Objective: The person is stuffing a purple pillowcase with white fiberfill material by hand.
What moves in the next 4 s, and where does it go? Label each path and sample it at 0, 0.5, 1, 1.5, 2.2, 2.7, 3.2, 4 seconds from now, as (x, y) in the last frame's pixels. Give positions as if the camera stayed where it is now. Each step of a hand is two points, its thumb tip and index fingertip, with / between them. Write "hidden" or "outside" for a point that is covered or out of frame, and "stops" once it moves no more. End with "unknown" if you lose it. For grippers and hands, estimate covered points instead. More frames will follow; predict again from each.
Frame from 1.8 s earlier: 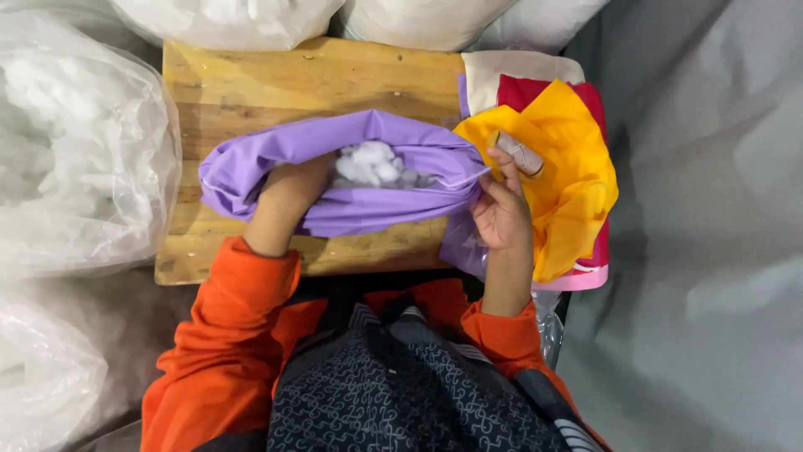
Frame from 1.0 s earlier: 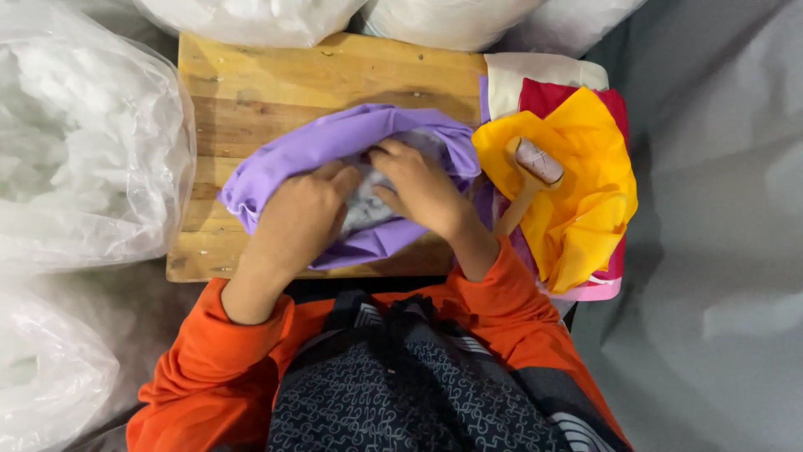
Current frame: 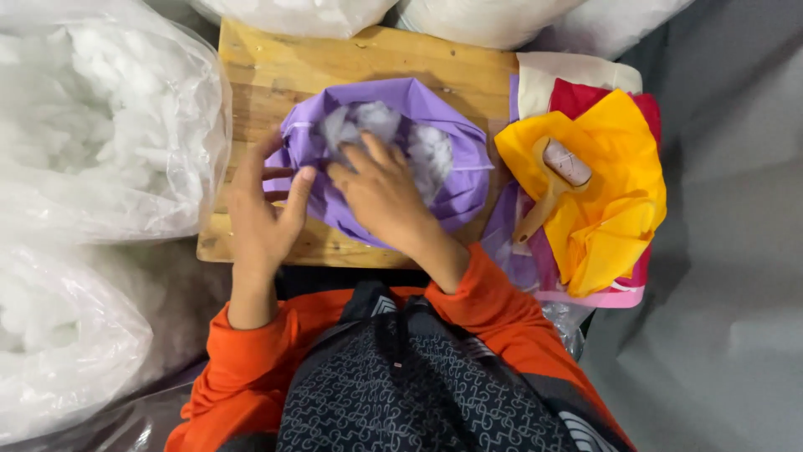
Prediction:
purple pillowcase: (380, 161) (383, 169) (381, 170) (388, 177) (390, 182) (380, 167) stops
left hand: (314, 168)/(279, 131) (295, 168)/(291, 160) (335, 179)/(348, 163) (385, 208)/(393, 165) (381, 205)/(385, 151) (340, 208)/(344, 164) outside (141, 364)/(95, 319)
right hand: (339, 187)/(333, 173) (305, 230)/(324, 203) (391, 194)/(386, 159) (422, 183)/(421, 154) (435, 219)/(442, 153) (417, 188)/(433, 126) (64, 333)/(30, 342) (222, 312)/(191, 305)

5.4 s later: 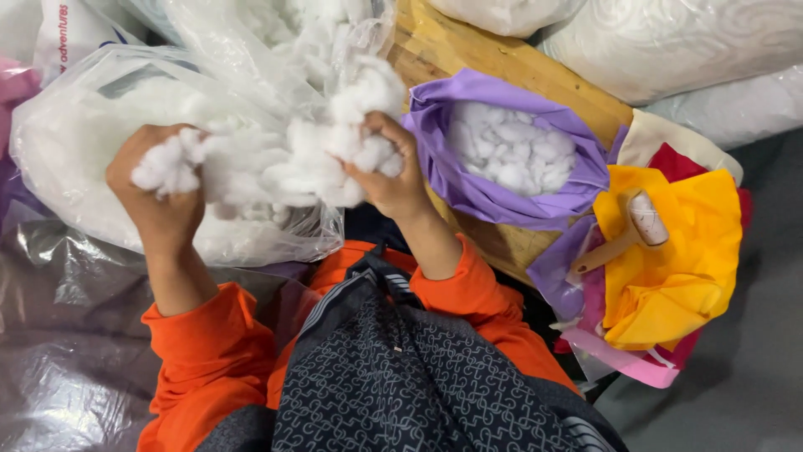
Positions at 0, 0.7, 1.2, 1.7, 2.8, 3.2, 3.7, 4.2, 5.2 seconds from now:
handful of white fiberfill: (286, 157) (566, 141) (505, 114) (518, 133) (526, 125) (518, 145) (492, 116) (495, 115) (484, 156)
left hand: (189, 155)/(208, 143) (533, 191)/(524, 83) (485, 98)/(474, 86) (537, 140)/(526, 123) (497, 111)/(498, 97) (519, 151)/(529, 122) (471, 99)/(472, 76) (486, 105)/(484, 85) (471, 146)/(489, 111)
right hand: (345, 164)/(366, 137) (565, 154)/(597, 124) (577, 170)/(566, 151) (529, 154)/(548, 118) (628, 156)/(623, 147) (527, 146)/(531, 127) (579, 153)/(581, 135) (509, 160)/(534, 117) (531, 165)/(540, 144)

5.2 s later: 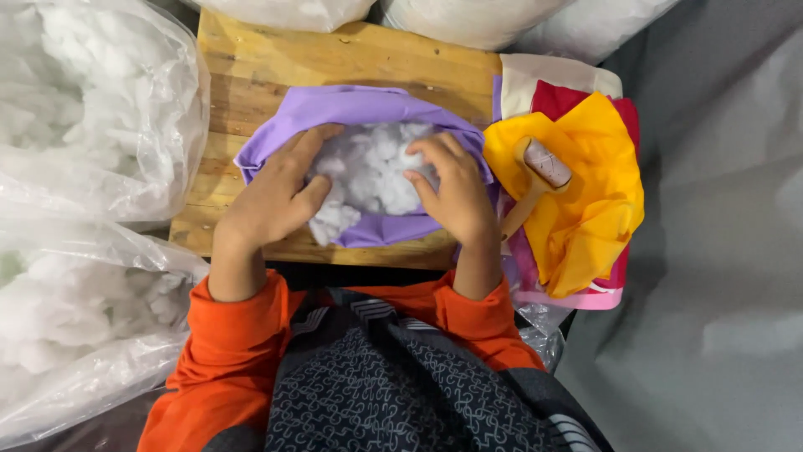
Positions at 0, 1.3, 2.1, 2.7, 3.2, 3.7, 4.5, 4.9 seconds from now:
purple pillowcase: (366, 163) (356, 160) (360, 159) (359, 159) (362, 171) (365, 158) (380, 179) (375, 149)
left hand: (329, 185)/(336, 138) (331, 154)/(334, 144) (337, 173)/(354, 138) (352, 190)/(348, 137) (282, 149)/(254, 122) (188, 103)/(193, 121) (255, 191)/(274, 159) (247, 179)/(250, 93)
right hand: (406, 174)/(405, 151) (382, 212)/(364, 175) (393, 169)/(379, 148) (366, 171)/(366, 133) (482, 147)/(484, 138) (543, 142)/(543, 139) (425, 169)/(419, 152) (426, 217)/(453, 130)

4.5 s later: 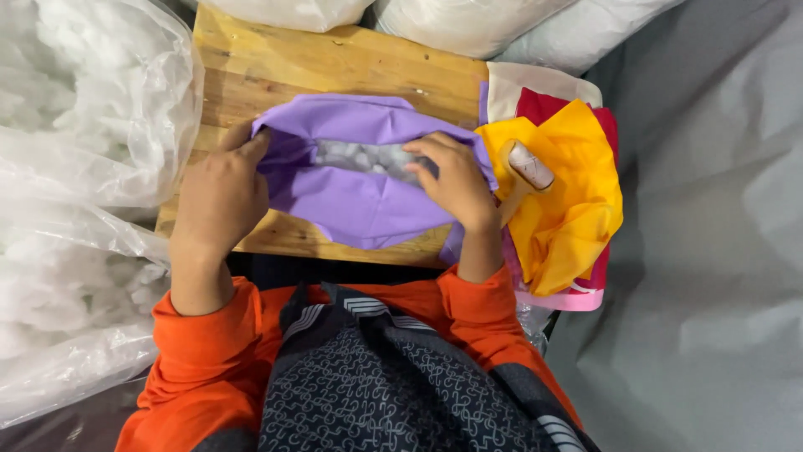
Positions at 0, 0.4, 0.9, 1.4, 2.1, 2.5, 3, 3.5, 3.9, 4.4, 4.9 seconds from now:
purple pillowcase: (370, 168) (366, 138) (373, 128) (373, 124) (384, 119) (384, 119) (384, 119) (384, 119) (384, 119) (377, 125) (373, 114)
handful of white fiberfill: hidden hidden hidden hidden hidden hidden (46, 282) (164, 260) (335, 127) (228, 126) (382, 142)
left hand: (247, 177)/(267, 147) (240, 159)/(247, 74) (258, 143)/(274, 76) (347, 209)/(350, 131) (153, 289)/(128, 246) (90, 350)/outside (114, 315)/outside (225, 332)/(130, 204) (335, 140)/(302, 110) (259, 130)/(263, 124) (338, 152)/(376, 118)
right hand: (414, 162)/(409, 146) (415, 211)/(442, 128) (408, 171)/(434, 81) (400, 184)/(423, 64) (218, 279)/(196, 247) (72, 322)/outside (67, 288)/(11, 276) (183, 269)/(172, 219) (378, 165)/(388, 131) (406, 134)/(426, 92) (408, 141)/(397, 132)

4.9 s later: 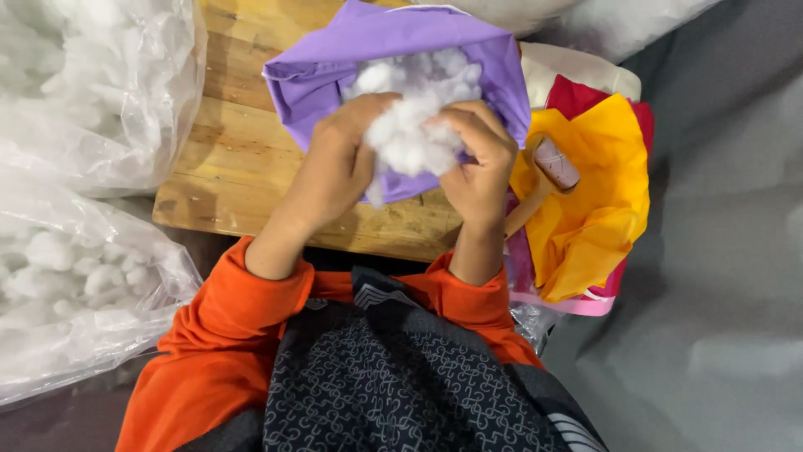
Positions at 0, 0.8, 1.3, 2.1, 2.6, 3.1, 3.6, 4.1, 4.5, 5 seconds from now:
purple pillowcase: (399, 94) (399, 94) (399, 94) (385, 95) (403, 92) (390, 110) (410, 104) (405, 107) (383, 140) (413, 121)
handful of white fiberfill: (412, 132) (362, 98) (425, 109) hidden hidden hidden hidden hidden hidden hidden
left hand: (362, 140)/(407, 104) (349, 113)/(363, 65) (416, 127)/(418, 104) (350, 66)/(339, 64) (370, 143)/(377, 131) (355, 75)/(351, 70) (302, 75)/(268, 45) (253, 41)/(236, 32) (211, 121)/(245, 82) (282, 161)/(277, 25)
right hand: (440, 133)/(429, 122) (411, 132)/(412, 123) (462, 115)/(457, 107) (436, 162)/(426, 128) (415, 90)/(421, 58) (425, 183)/(416, 161) (541, 124)/(549, 110) (570, 114)/(575, 121) (541, 167)/(551, 179) (546, 134)/(554, 87)

